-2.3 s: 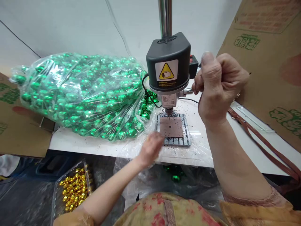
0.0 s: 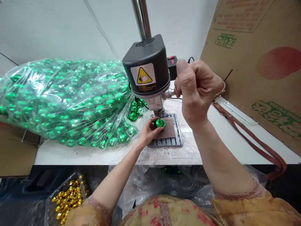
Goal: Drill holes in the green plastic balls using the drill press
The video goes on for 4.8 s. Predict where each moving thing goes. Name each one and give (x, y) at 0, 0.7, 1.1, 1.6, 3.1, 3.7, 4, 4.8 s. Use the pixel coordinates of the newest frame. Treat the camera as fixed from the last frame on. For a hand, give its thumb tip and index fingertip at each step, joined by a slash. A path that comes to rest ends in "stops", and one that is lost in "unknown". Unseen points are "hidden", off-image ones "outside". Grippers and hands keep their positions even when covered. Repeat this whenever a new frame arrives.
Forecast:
shiny green plastic ball: hidden hidden hidden hidden hidden (152, 126) (155, 122) (162, 125)
left hand: (165, 127)/(159, 118) (166, 129)/(161, 120) (167, 129)/(161, 120) (166, 129)/(161, 120) (141, 114)/(144, 106) (152, 122)/(153, 118) (158, 123)/(155, 116) (166, 130)/(161, 119)
right hand: (178, 59)/(187, 92) (181, 87)/(190, 111) (180, 97)/(191, 115) (179, 107)/(190, 121) (179, 61)/(185, 94) (177, 59)/(187, 93) (177, 62)/(187, 94) (177, 62)/(186, 93)

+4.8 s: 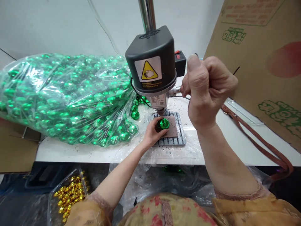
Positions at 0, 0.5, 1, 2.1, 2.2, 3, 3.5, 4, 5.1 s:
shiny green plastic ball: (164, 124) (165, 124) (164, 124) (179, 174) (176, 173) hidden hidden hidden hidden
shiny green plastic ball: hidden hidden hidden hidden hidden (138, 114) (158, 123) (163, 124) (164, 125)
left hand: (168, 129)/(163, 118) (168, 129)/(163, 118) (168, 129)/(163, 119) (183, 182)/(181, 169) (183, 187)/(182, 175) (140, 113)/(138, 107) (161, 124)/(156, 117) (166, 128)/(162, 118) (168, 129)/(163, 119)
right hand: (190, 54)/(194, 91) (191, 87)/(198, 111) (188, 98)/(198, 117) (188, 49)/(197, 87) (188, 49)/(197, 88) (189, 52)/(196, 89) (186, 55)/(199, 92) (188, 55)/(197, 94) (189, 92)/(200, 114)

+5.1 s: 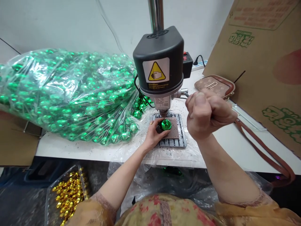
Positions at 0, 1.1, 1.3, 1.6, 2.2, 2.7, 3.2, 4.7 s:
shiny green plastic ball: (166, 126) (167, 145) (175, 174) hidden hidden hidden hidden hidden
shiny green plastic ball: (137, 114) (137, 114) (137, 114) (137, 114) (144, 118) (159, 124) (165, 123) (166, 126)
left hand: (169, 130)/(165, 120) (172, 150)/(165, 139) (179, 186)/(180, 179) (146, 127)/(150, 123) (138, 110)/(144, 109) (163, 123)/(156, 119) (169, 126)/(161, 119) (170, 130)/(164, 120)
right hand: (197, 96)/(205, 117) (198, 57)/(203, 95) (202, 58)/(203, 96) (199, 59)/(204, 97) (205, 63)/(197, 93) (201, 64)/(204, 97) (188, 71)/(190, 93) (191, 104)/(201, 122)

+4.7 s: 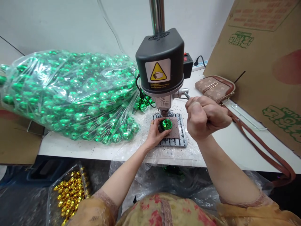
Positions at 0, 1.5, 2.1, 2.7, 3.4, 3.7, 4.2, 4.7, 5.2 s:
drill press feed lever: (188, 97) (187, 92) (185, 90) (188, 91) (189, 91) (188, 92) (187, 94) (187, 96) (187, 99)
shiny green plastic ball: (143, 107) (143, 107) (151, 116) (159, 125) (167, 124) stops
left hand: (170, 129)/(165, 120) (152, 141)/(156, 138) unknown
right hand: (191, 103)/(200, 121) (199, 59)/(202, 91) (199, 61)/(201, 94) (201, 62)/(200, 94) (200, 60)/(203, 94) (199, 77)/(203, 107) (197, 95)/(205, 116) (192, 104)/(202, 121) (190, 109)/(200, 125)

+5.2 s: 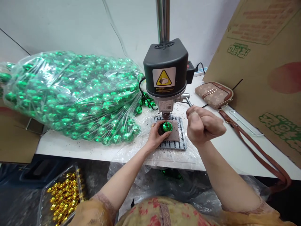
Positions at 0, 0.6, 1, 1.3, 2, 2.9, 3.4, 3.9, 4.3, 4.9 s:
drill press feed lever: (189, 103) (189, 97) (189, 98) (188, 97) (190, 97) (194, 97) (193, 97) (192, 92) (191, 97) (189, 98)
shiny green plastic ball: (167, 127) (166, 157) hidden hidden hidden hidden hidden hidden hidden hidden
shiny green plastic ball: (138, 110) (138, 110) (138, 110) (142, 115) (153, 126) (163, 126) (164, 125) (167, 126) stops
left hand: (170, 131)/(166, 122) (169, 160)/(171, 155) (165, 170)/(172, 168) (145, 109)/(145, 110) (148, 123)/(149, 117) (165, 129)/(162, 120) (167, 130)/(163, 120) (171, 131)/(167, 120) (171, 131)/(165, 122) (171, 132)/(166, 122)
right hand: (192, 112)/(200, 128) (200, 63)/(207, 94) (201, 65)/(208, 95) (202, 69)/(207, 98) (205, 71)/(205, 100) (206, 71)/(207, 100) (206, 72)/(206, 99) (202, 39)/(206, 72) (200, 63)/(206, 97) (200, 97)/(203, 120)

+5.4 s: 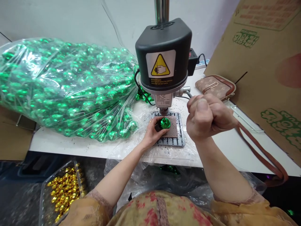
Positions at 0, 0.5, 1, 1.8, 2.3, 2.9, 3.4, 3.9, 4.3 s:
drill press feed lever: (190, 95) (191, 96) (193, 90) (191, 90) (189, 89) (190, 88) (193, 89) (194, 88) (193, 90)
shiny green plastic ball: (165, 123) (165, 123) (165, 124) (171, 175) hidden hidden hidden hidden hidden
shiny green plastic ball: hidden hidden hidden hidden hidden (139, 101) (159, 122) (164, 123) (165, 123)
left hand: (169, 128)/(164, 119) (169, 128)/(164, 119) (168, 127)/(163, 118) (168, 195)/(172, 191) (139, 109)/(143, 110) (139, 96)/(136, 97) (161, 124)/(155, 118) (168, 128)/(162, 118) (168, 128)/(163, 118)
right hand: (199, 102)/(206, 123) (194, 108)/(203, 125) (207, 48)/(205, 92) (213, 41)/(211, 86) (211, 51)/(211, 91) (211, 52)/(210, 93) (214, 43)/(209, 93) (212, 46)/(207, 93) (210, 66)/(208, 103)

